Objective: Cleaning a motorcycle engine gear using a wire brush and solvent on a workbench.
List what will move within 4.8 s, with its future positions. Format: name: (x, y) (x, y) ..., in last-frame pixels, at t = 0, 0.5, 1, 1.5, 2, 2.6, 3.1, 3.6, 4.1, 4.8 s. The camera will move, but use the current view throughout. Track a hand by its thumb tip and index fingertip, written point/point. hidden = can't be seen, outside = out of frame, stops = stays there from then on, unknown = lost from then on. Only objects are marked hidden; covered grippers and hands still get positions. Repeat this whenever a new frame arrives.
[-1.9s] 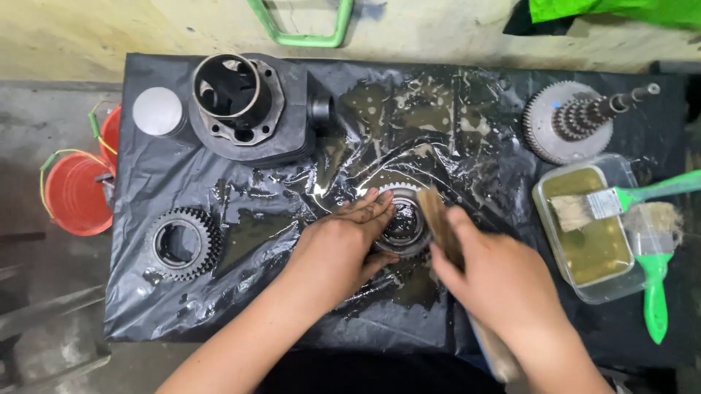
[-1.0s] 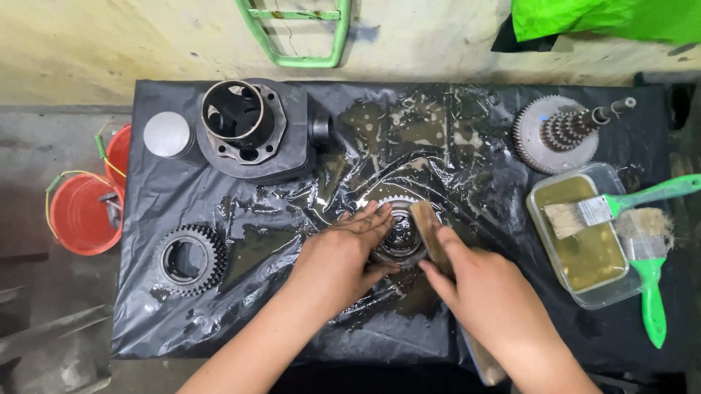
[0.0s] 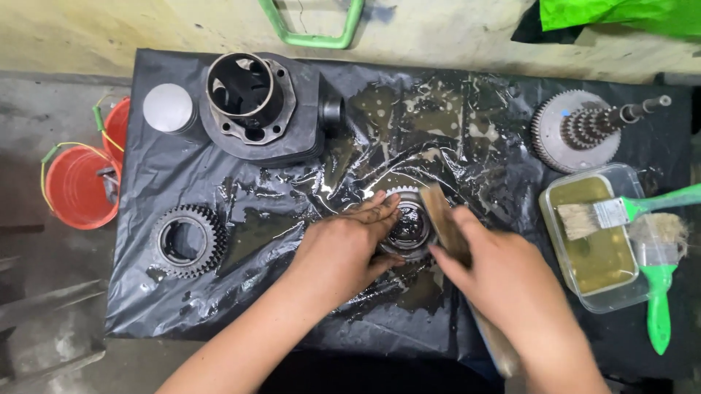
wooden-handled wire brush: (469, 280) (456, 257) (453, 254) (458, 261) (451, 270) (476, 300) (475, 294) (462, 268) (454, 265) (465, 285)
right hand: (434, 253)/(456, 223) (426, 239)/(442, 206) (425, 236)/(443, 200) (429, 242)/(447, 210) (421, 249)/(439, 224) (439, 269)/(458, 224) (439, 263)/(455, 222) (431, 245)/(449, 213) (424, 238)/(441, 220) (430, 256)/(446, 226)

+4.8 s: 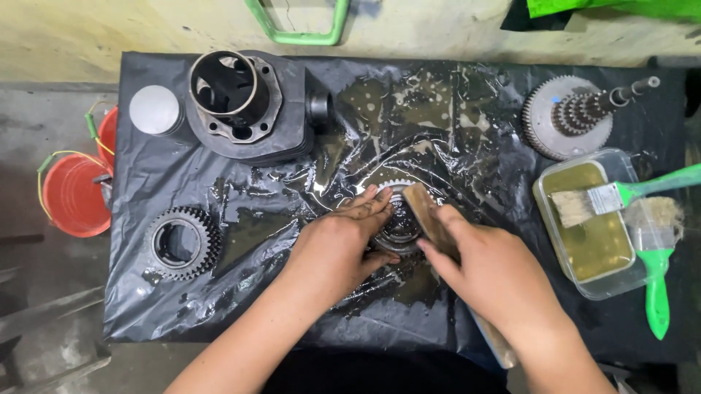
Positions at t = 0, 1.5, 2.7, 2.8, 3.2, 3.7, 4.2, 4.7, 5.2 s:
wooden-handled wire brush: (460, 276) (480, 275) (439, 250) (439, 251) (440, 246) (433, 278) (458, 296) (492, 295) (496, 306)
left hand: (393, 266)/(390, 209) (388, 264)/(391, 209) (385, 265)/(390, 208) (387, 265)/(389, 209) (386, 265)/(390, 210) (386, 265)/(389, 208) (389, 263)/(391, 208) (383, 268)/(385, 215) (416, 307)/(430, 251)
right hand: (424, 248)/(440, 218) (484, 230)/(466, 213) (420, 234)/(444, 190) (421, 234)/(447, 184) (424, 228)/(446, 182) (412, 255)/(425, 208) (432, 270)/(443, 217) (481, 268)/(491, 215) (485, 282)/(493, 225)

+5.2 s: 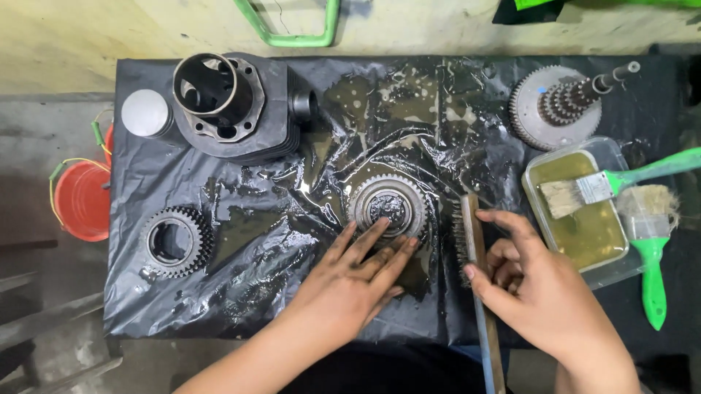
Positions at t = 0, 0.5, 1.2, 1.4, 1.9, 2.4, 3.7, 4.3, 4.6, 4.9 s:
wooden-handled wire brush: (482, 298) (489, 299) (462, 279) (457, 277) (437, 268) (448, 287) (433, 254) (444, 277) (438, 262) (427, 239)
left hand: (402, 300)/(414, 244) (429, 246)/(423, 181) (367, 263)/(362, 203) (366, 266)/(364, 211) (388, 244)/(386, 196) stops
right hand: (471, 273)/(479, 217) (480, 276)/(484, 222) (444, 260)/(450, 203) (439, 258)/(444, 201) (414, 251)/(430, 200) (418, 259)/(426, 205) (406, 233)/(415, 199) (412, 248)/(424, 198) (411, 236)/(421, 199) (402, 219)/(420, 189)

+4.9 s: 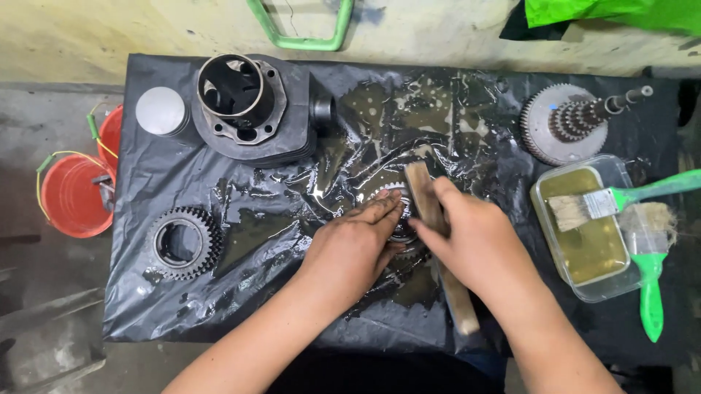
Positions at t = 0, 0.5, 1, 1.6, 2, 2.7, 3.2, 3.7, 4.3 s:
wooden-handled wire brush: (441, 248) (442, 239) (448, 243) (452, 274) (443, 245) (466, 283) (458, 272) (453, 262) (447, 242)
right hand: (416, 228)/(436, 199) (418, 218)/(431, 190) (423, 225)/(433, 190) (423, 245)/(437, 218) (418, 224)/(433, 197) (427, 251)/(435, 209) (423, 241)/(434, 209) (422, 235)/(434, 195) (417, 216)/(434, 181)

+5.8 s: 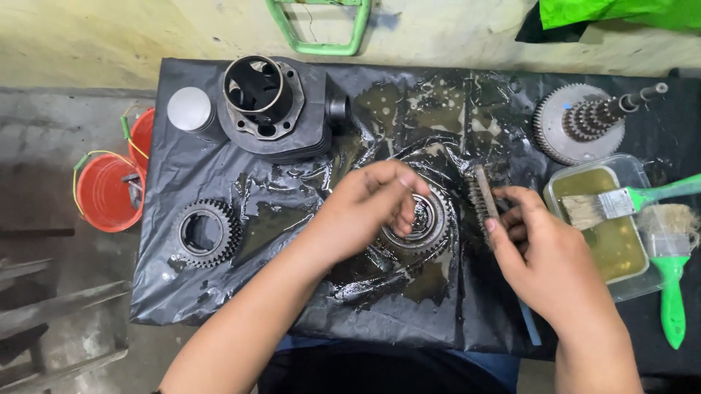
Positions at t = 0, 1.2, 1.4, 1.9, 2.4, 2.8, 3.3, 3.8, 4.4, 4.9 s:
wooden-handled wire brush: (507, 255) (502, 256) (500, 256) (453, 254) (440, 247) (500, 221) (515, 237) (482, 248) (451, 253) (447, 241)
left hand: (411, 180)/(427, 195) (316, 147)/(409, 132) (310, 156)/(410, 126) (322, 163)/(414, 125) (337, 200)/(401, 128) (322, 183)/(413, 128) (410, 193)/(431, 172) (418, 253)/(420, 205) (407, 245)/(413, 201) (404, 245)/(411, 199)
right hand: (492, 228)/(498, 195) (490, 231)/(492, 195) (492, 239)/(497, 202) (420, 252)/(436, 231) (425, 244)/(428, 233) (471, 216)/(473, 205) (565, 190)/(486, 185) (460, 228)/(474, 170) (427, 220)/(441, 190) (424, 203)/(442, 185)

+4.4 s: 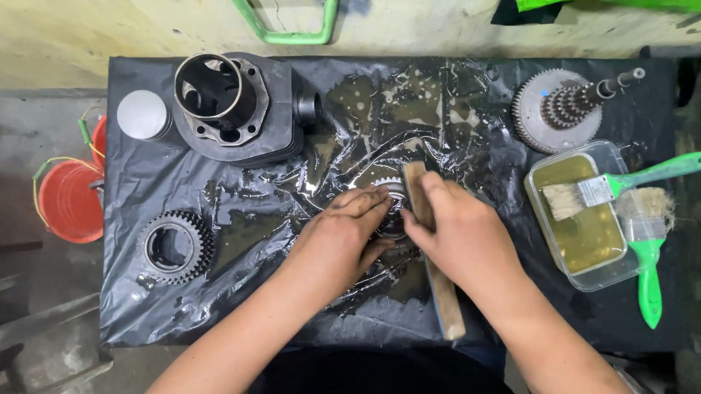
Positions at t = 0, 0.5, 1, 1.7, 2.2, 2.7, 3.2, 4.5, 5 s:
wooden-handled wire brush: (434, 251) (429, 238) (431, 237) (479, 251) (493, 238) (472, 248) (440, 238) (432, 283) (428, 276)
right hand: (408, 217)/(421, 186) (404, 200)/(421, 180) (404, 197)/(420, 177) (464, 200)/(468, 171) (493, 224)/(478, 191) (461, 234)/(466, 188) (418, 223)/(431, 173) (405, 254)/(424, 203) (405, 248)/(424, 216)

